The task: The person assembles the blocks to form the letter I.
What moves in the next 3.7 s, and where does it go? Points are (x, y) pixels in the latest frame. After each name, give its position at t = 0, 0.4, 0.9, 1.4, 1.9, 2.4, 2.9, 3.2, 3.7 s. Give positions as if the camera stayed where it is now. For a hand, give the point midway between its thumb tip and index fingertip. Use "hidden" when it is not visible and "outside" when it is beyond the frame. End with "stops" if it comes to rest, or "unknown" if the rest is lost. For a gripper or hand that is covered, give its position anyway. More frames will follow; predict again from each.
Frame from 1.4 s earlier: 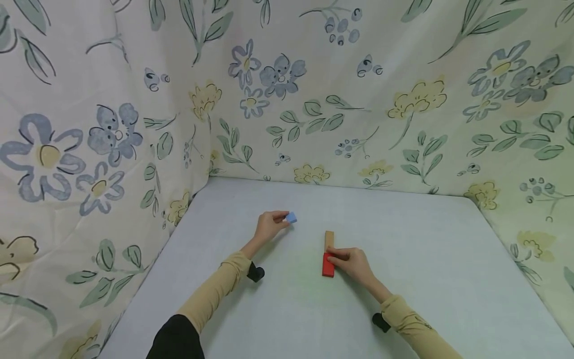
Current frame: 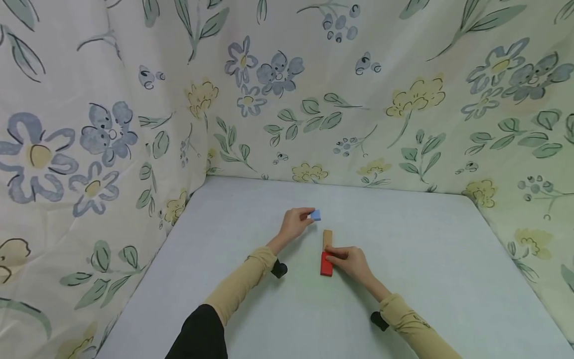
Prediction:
small blue cube block: (316, 215) (320, 213) (322, 213) (330, 215) (330, 218) stops
left hand: (314, 215) (318, 213) (321, 213) (328, 214) (328, 218) stops

